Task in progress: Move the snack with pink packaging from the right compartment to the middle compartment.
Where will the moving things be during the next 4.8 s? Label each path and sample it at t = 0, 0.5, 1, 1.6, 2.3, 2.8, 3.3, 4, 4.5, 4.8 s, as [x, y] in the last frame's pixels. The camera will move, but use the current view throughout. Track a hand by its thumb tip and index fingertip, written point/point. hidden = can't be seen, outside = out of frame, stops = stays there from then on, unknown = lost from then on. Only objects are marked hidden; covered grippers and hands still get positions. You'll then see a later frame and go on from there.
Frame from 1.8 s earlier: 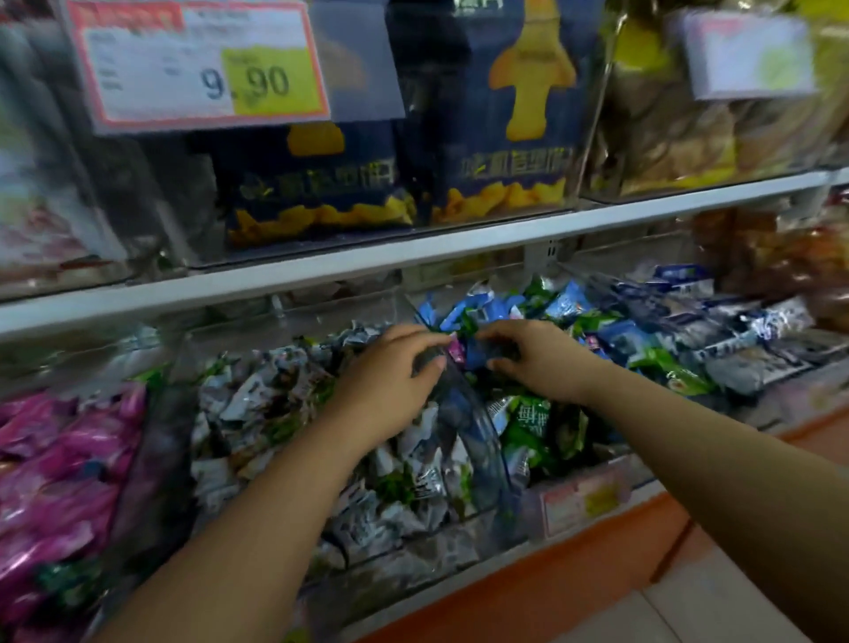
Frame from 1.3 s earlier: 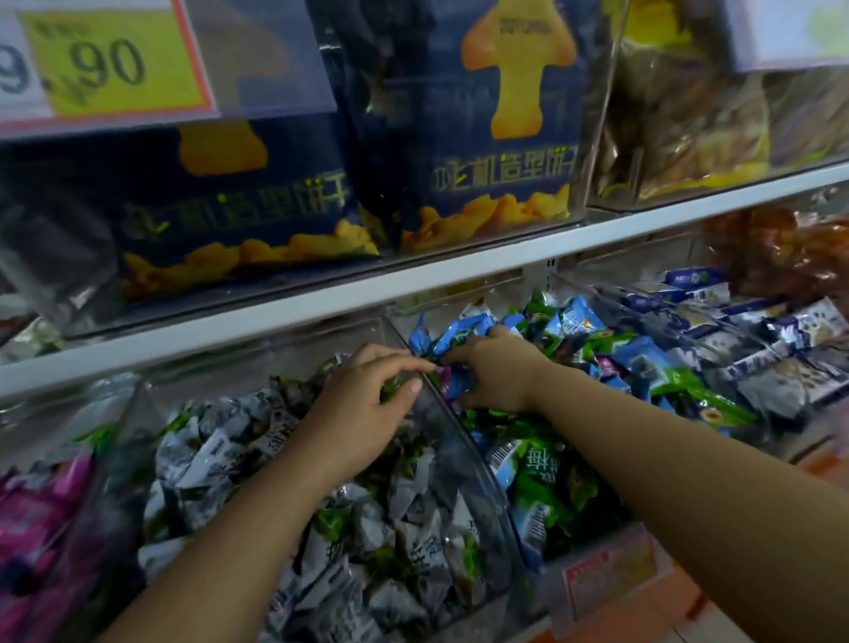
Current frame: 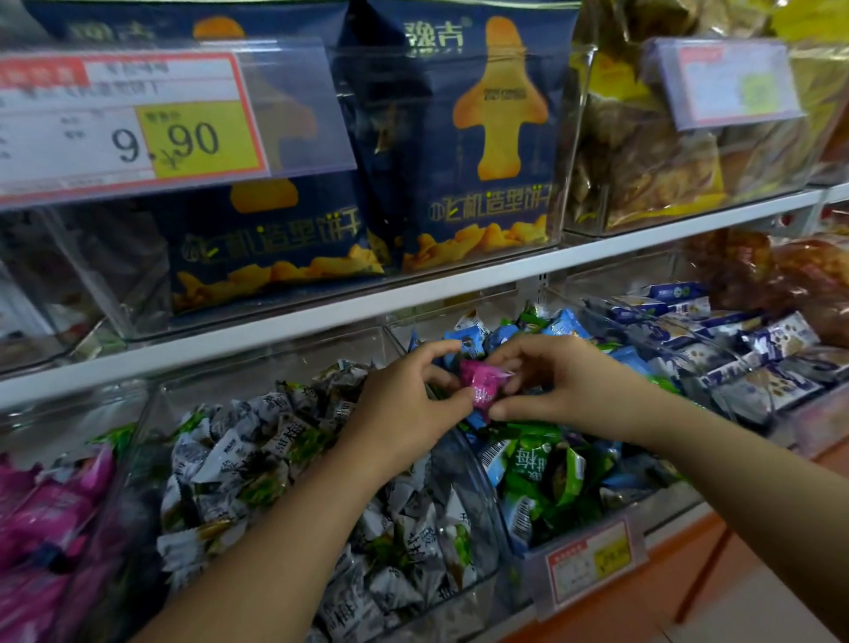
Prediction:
pink snack packet: [483, 382] [423, 346] [420, 364] outside hidden hidden hidden hidden hidden hidden
pink snack packet: hidden hidden [496, 337] [164, 526] hidden hidden hidden hidden hidden hidden
left hand: [479, 384]/[466, 332] [428, 350]/[431, 337] [422, 366]/[423, 356] [100, 554]/[59, 560] outside [396, 430]/[408, 405] [615, 368]/[619, 344] [498, 395]/[499, 380] [642, 404]/[647, 363] [628, 443]/[612, 401]
right hand: [485, 414]/[480, 377] [503, 357]/[492, 327] [512, 327]/[515, 331] [179, 488]/[156, 503] [69, 574]/[28, 541] [488, 445]/[454, 426] [695, 396]/[678, 365] [652, 433]/[636, 377] [632, 451]/[637, 367] [664, 461]/[642, 393]

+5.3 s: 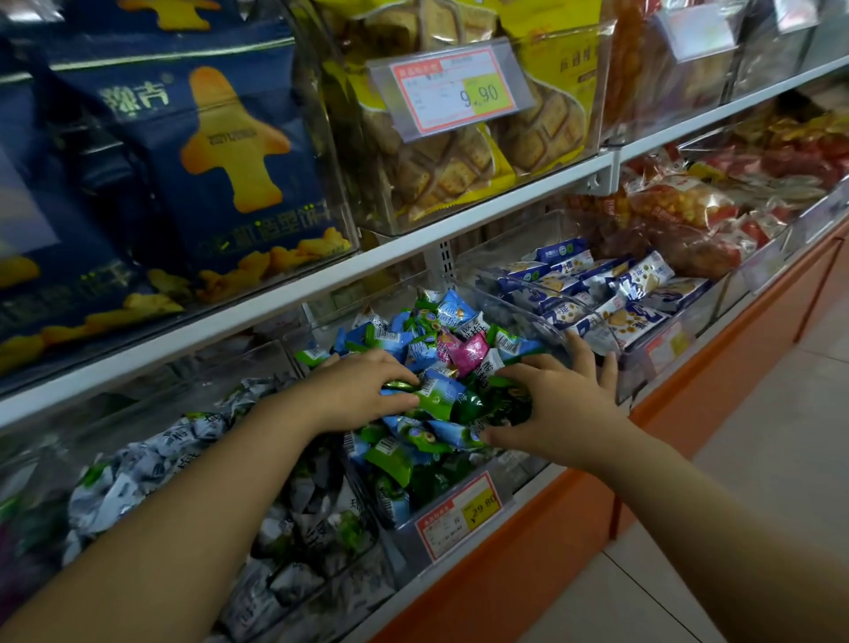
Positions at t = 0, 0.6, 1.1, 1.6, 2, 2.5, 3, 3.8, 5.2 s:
pink snack packet: [467, 353] [473, 351] [473, 348] [468, 311] [309, 391] outside outside hidden hidden
left hand: [421, 397]/[420, 379] [471, 348]/[464, 322] [474, 363]/[457, 343] [474, 321]/[465, 309] [360, 375]/[346, 356] outside outside [449, 360]/[453, 340] [458, 329]/[448, 325]
right hand: [472, 428]/[488, 357] [514, 369]/[518, 348] [506, 370]/[510, 354] [510, 351]/[511, 335] [422, 418]/[419, 405] [264, 528]/[279, 500] [261, 533]/[272, 509] [510, 390]/[502, 377] [533, 359]/[519, 344]

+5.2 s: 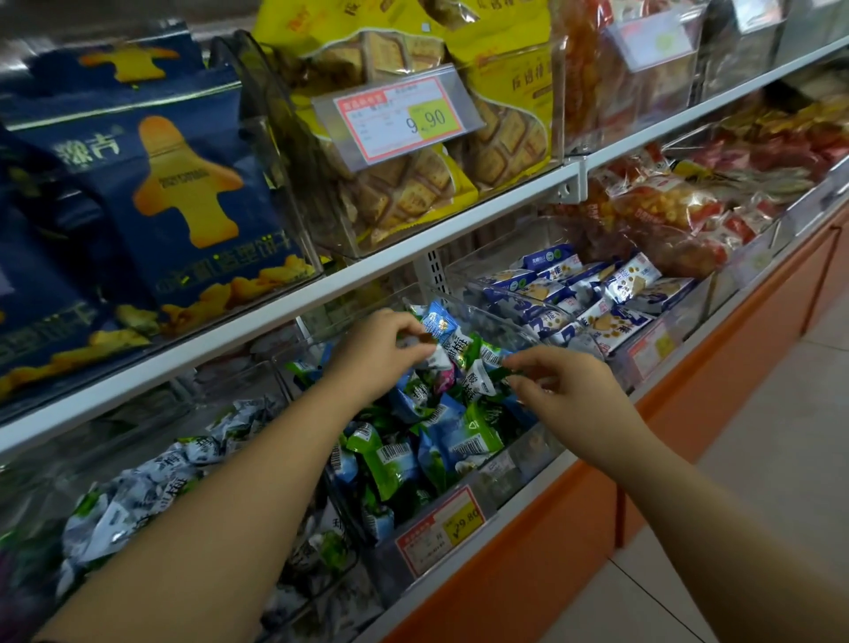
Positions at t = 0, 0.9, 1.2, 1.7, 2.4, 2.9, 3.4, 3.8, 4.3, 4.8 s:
white snack packet: [479, 379] [553, 340] [521, 342] [561, 330] [542, 320] [266, 472] hidden hidden hidden hidden
white snack packet: [439, 358] [479, 369] [494, 324] hidden hidden hidden hidden hidden hidden hidden
white snack packet: hidden hidden hidden [458, 346] [417, 322] [129, 482] hidden hidden hidden hidden
left hand: [438, 343]/[429, 340] [488, 381]/[481, 347] [498, 321]/[492, 307] [457, 317]/[464, 311] [433, 331]/[423, 313] [158, 472]/[169, 432] [229, 482]/[253, 444] [376, 428]/[390, 411] [378, 426]/[392, 407] [375, 451]/[385, 426]
right hand: [510, 370]/[496, 355] [540, 339]/[547, 306] [506, 353]/[499, 330] [550, 327]/[551, 321] [524, 314]/[543, 301] [196, 513]/[225, 453] [338, 455]/[328, 431] [485, 434]/[462, 427] [458, 444]/[472, 449] [455, 460]/[446, 419]

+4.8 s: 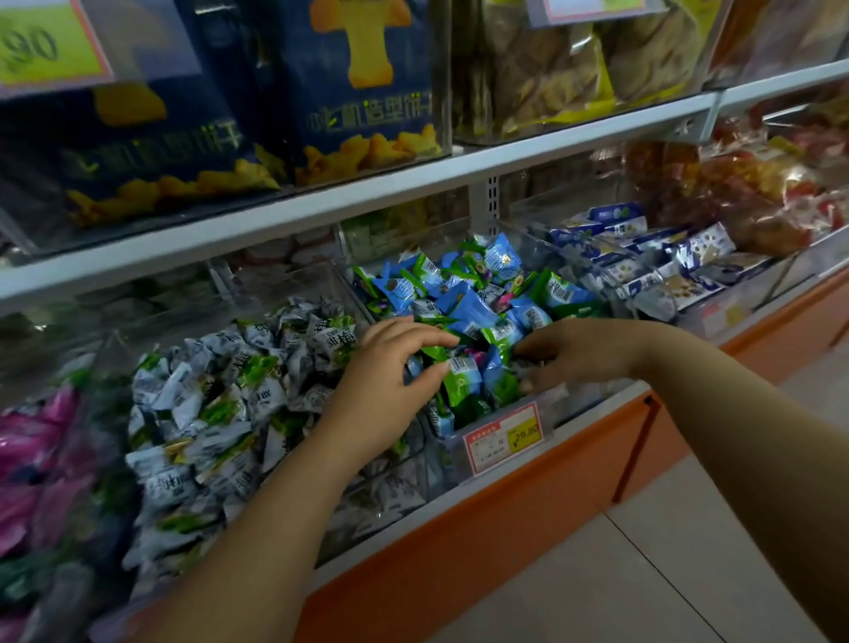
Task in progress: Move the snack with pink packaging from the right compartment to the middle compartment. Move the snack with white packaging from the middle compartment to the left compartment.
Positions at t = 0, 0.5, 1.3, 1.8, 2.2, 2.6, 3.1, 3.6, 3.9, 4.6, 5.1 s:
white snack packet: hidden [513, 364] [294, 371] hidden hidden hidden hidden hidden hidden hidden hidden
pink snack packet: hidden hidden hidden hidden hidden [473, 366] [476, 362] [414, 307] [375, 315] [354, 317] [331, 303]
pink snack packet: [503, 302] [503, 302] [503, 302] [503, 302] [503, 302] hidden hidden hidden hidden [506, 306] [507, 285]
left hand: [450, 355]/[464, 334] [449, 357]/[463, 337] [245, 335]/[255, 319] [369, 329]/[386, 309] [399, 335]/[415, 326] [402, 338]/[416, 334] [404, 342]/[418, 335] [439, 336]/[431, 280] [409, 324]/[413, 298] [391, 324]/[392, 301] [377, 314]/[376, 290]
right hand: [515, 382]/[503, 347] [515, 349]/[513, 351] [303, 360]/[303, 343] [496, 322]/[481, 320] [462, 392]/[440, 348] [537, 334]/[510, 318] [486, 390]/[470, 345] [424, 313]/[437, 299] [461, 292]/[457, 276] [502, 305]/[491, 298] [526, 271]/[517, 268]

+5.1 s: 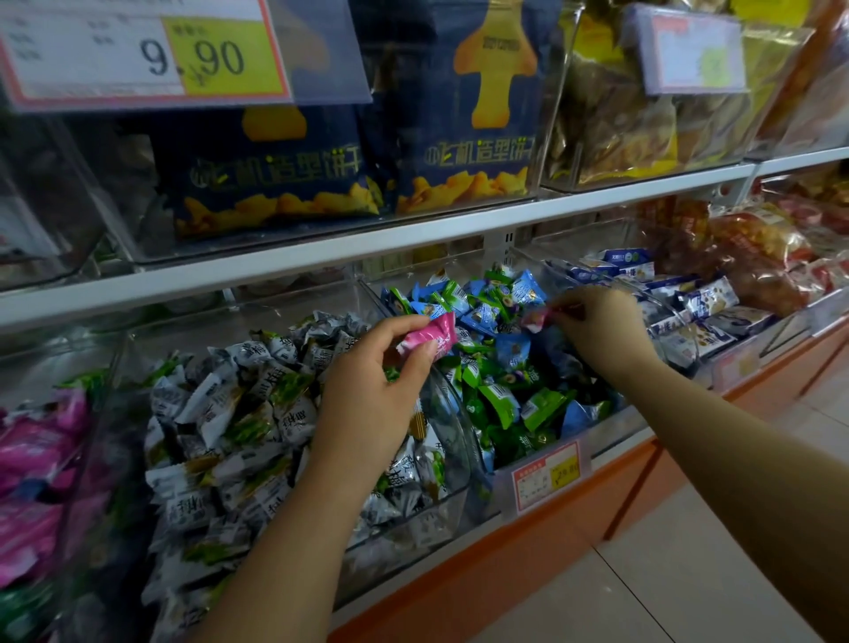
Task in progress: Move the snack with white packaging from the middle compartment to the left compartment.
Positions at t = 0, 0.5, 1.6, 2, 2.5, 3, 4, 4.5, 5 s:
pink snack packet: [428, 335] [331, 366] hidden hidden hidden hidden hidden hidden hidden
pink snack packet: [535, 318] [399, 336] hidden hidden hidden hidden hidden hidden hidden
white snack packet: hidden hidden hidden hidden hidden hidden [502, 327] [433, 325] [420, 324]
left hand: [437, 342]/[443, 320] [404, 344]/[396, 313] outside [298, 384]/[298, 343] [443, 343]/[442, 319] [435, 342]/[439, 328] [438, 344]/[441, 328] [451, 331]/[440, 291] [439, 325]/[421, 290]
right hand: [561, 308]/[550, 304] [423, 359]/[421, 348] [312, 447]/[297, 439] [432, 411]/[422, 405] [527, 347]/[518, 330] [526, 396]/[525, 410] [497, 316]/[500, 310] [488, 298]/[488, 303] [516, 323]/[516, 312]

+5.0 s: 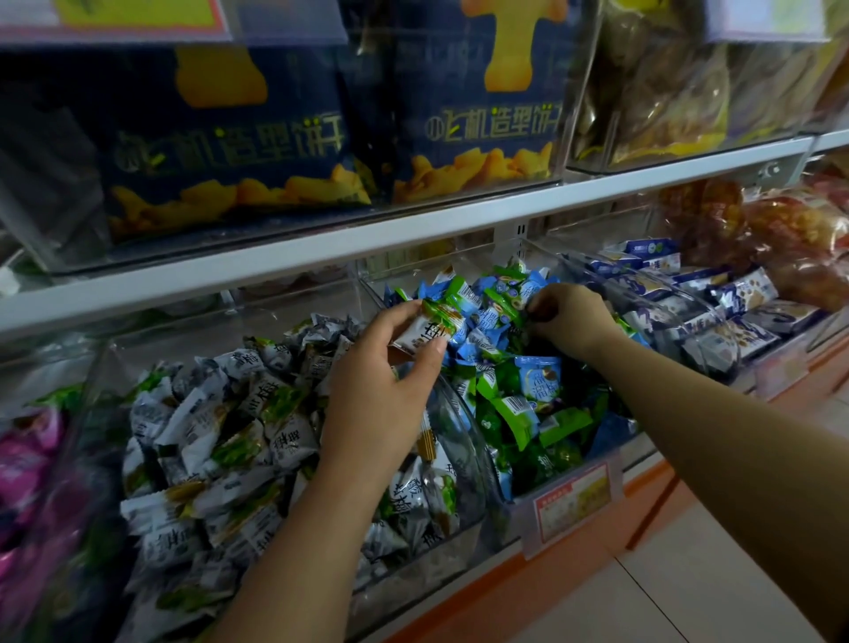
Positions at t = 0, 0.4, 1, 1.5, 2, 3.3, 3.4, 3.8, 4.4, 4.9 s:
white snack packet: [426, 330] [443, 330] [449, 348] [413, 325] [404, 329] hidden hidden hidden hidden hidden
white snack packet: hidden [528, 310] [481, 332] hidden hidden hidden hidden hidden hidden hidden
left hand: [448, 332]/[427, 291] [466, 338]/[448, 284] [489, 357]/[479, 313] [435, 333]/[423, 293] [426, 337]/[415, 294] [395, 439]/[397, 388] [444, 407]/[444, 360] [467, 334]/[474, 313] [463, 337]/[476, 321] [466, 342]/[475, 319]
right hand: [532, 323]/[532, 311] [545, 306]/[554, 295] [515, 310]/[516, 295] [475, 347]/[470, 319] [493, 319]/[496, 268] [476, 420]/[445, 407] [527, 396]/[501, 375] [537, 308]/[533, 268] [504, 339]/[491, 310] [559, 335]/[537, 301]

